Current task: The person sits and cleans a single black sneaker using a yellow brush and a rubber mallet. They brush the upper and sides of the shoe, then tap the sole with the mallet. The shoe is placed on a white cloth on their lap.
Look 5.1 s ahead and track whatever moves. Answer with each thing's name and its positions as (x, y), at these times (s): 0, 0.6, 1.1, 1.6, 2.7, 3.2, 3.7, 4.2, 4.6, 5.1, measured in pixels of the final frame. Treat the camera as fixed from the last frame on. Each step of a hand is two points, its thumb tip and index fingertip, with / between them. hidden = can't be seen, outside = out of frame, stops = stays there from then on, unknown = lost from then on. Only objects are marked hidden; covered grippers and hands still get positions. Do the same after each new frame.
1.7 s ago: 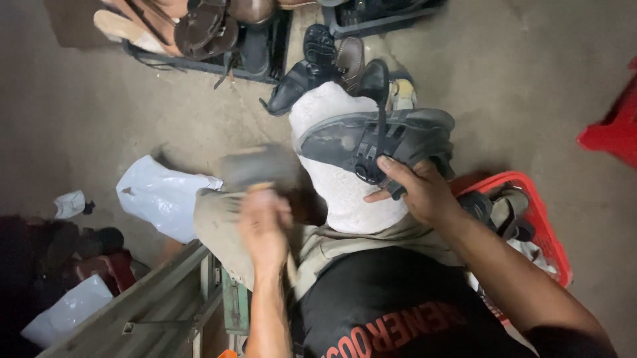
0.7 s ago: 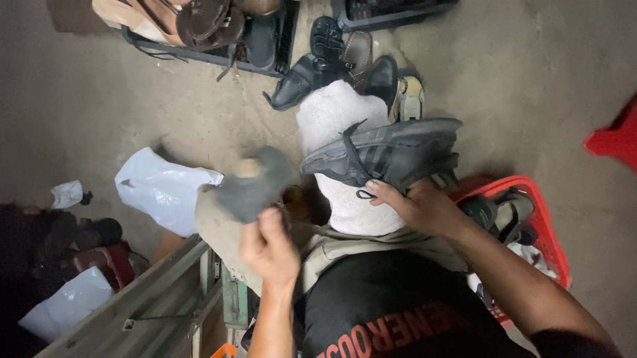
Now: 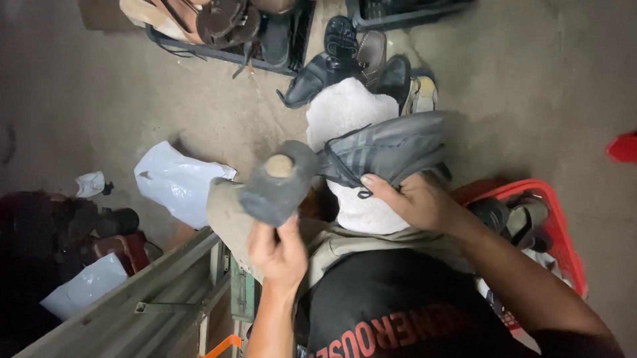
black sneaker: (383, 151) (373, 147) (365, 148) (361, 150) (342, 159) (338, 161) (362, 123) (378, 135) (371, 122) (365, 119)
rubber mallet with wooden handle: (279, 189) (298, 179) (310, 168) (309, 164) (264, 219) (271, 231) (271, 209) (304, 198) (291, 213) (309, 181)
left hand: (293, 208)/(297, 206) (296, 207)/(299, 199) (304, 194)/(307, 188) (302, 194)/(302, 180) (256, 251)/(264, 262) (262, 263)/(266, 278) (274, 239)/(295, 249) (295, 224)/(304, 242) (291, 241)/(289, 268) (305, 204)/(314, 200)
right hand: (369, 183)/(370, 178) (359, 183)/(371, 183) (349, 180)/(383, 195) (338, 172)/(361, 186) (344, 203)/(377, 158) (355, 213)/(355, 213) (377, 169)/(372, 162) (342, 200)/(369, 201) (347, 196)/(368, 193) (370, 220)/(373, 177)

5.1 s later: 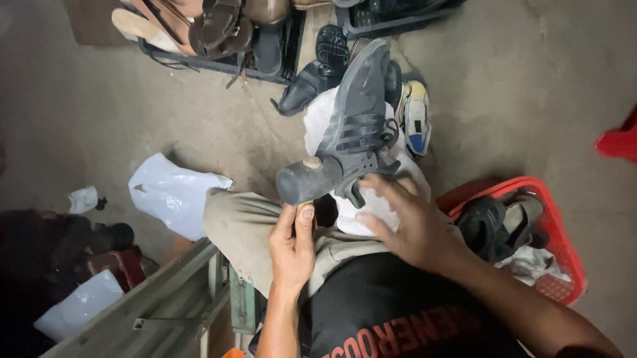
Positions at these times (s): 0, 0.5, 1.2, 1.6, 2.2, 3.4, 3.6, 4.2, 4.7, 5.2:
black sneaker: (360, 121) (348, 121) (350, 141) (357, 148) (351, 158) (394, 170) (394, 170) (374, 178) (367, 186) (356, 189)
rubber mallet with wooden handle: (308, 185) (311, 190) (305, 176) (313, 173) (295, 161) (284, 158) (264, 155) (253, 165) (267, 185) (255, 196)
left hand: (304, 209)/(314, 204) (310, 217)/(318, 220) (304, 206)/(310, 197) (318, 196)/(316, 188) (300, 191)/(301, 206) (290, 178)/(302, 180) (267, 174)/(281, 187) (281, 183)/(277, 170) (295, 206)/(286, 197) (283, 208)/(277, 199)
right hand: (370, 221)/(371, 178) (350, 156)/(363, 180) (357, 179)/(353, 174) (357, 192)/(352, 193) (357, 202)/(364, 218) (414, 205)/(447, 205) (414, 206)/(445, 207) (401, 216)/(435, 225) (403, 242)/(390, 212) (400, 204)/(380, 198)

